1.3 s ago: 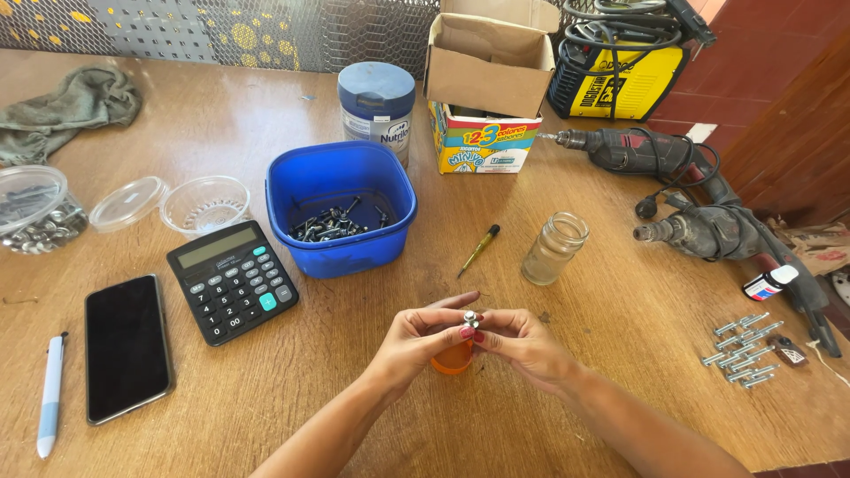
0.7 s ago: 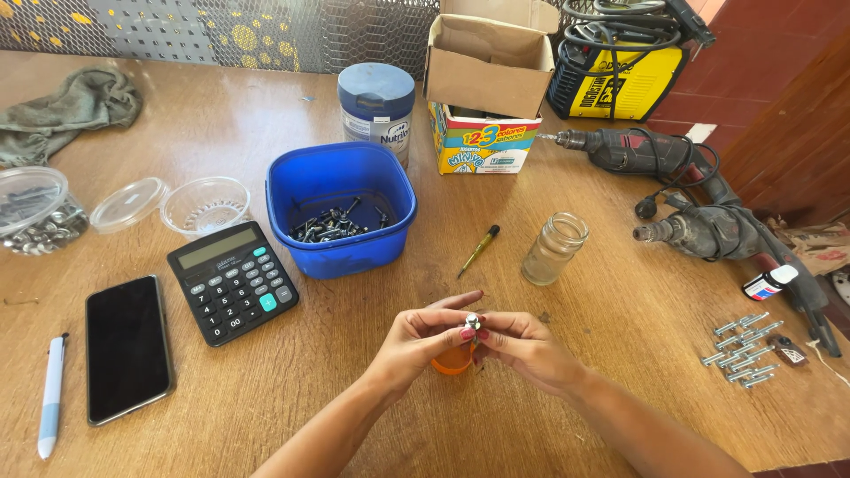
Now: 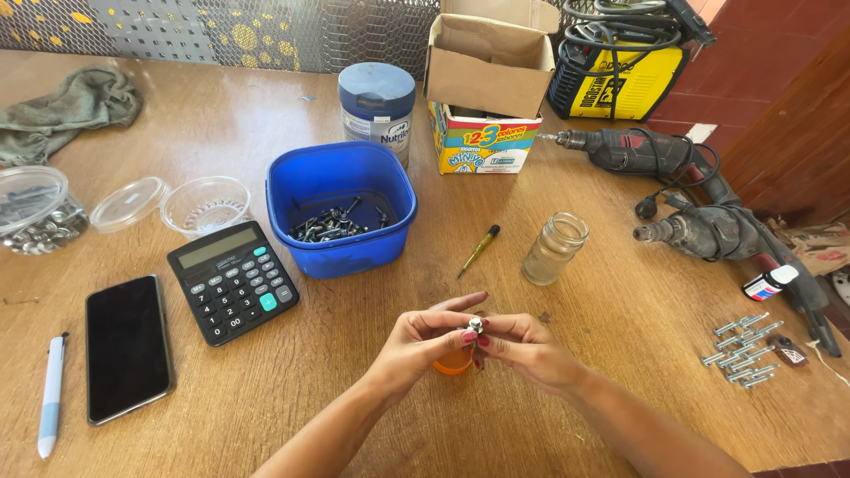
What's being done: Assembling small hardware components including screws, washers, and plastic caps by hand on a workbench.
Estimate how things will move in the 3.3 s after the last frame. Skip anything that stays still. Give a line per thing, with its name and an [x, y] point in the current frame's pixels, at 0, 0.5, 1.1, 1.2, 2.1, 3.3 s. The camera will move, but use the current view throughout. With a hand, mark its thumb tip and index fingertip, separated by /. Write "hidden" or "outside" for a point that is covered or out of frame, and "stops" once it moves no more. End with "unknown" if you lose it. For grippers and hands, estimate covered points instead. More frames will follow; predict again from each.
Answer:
left hand: [471, 338]/[482, 324] [475, 346]/[484, 329] [479, 350]/[489, 332] [475, 346]/[484, 327] [481, 351]/[483, 327] [474, 324]/[469, 311]
right hand: [481, 342]/[457, 332] [475, 354]/[466, 340] [475, 361]/[489, 348] [478, 357]/[466, 334] [474, 344]/[486, 341] [542, 347]/[546, 307]

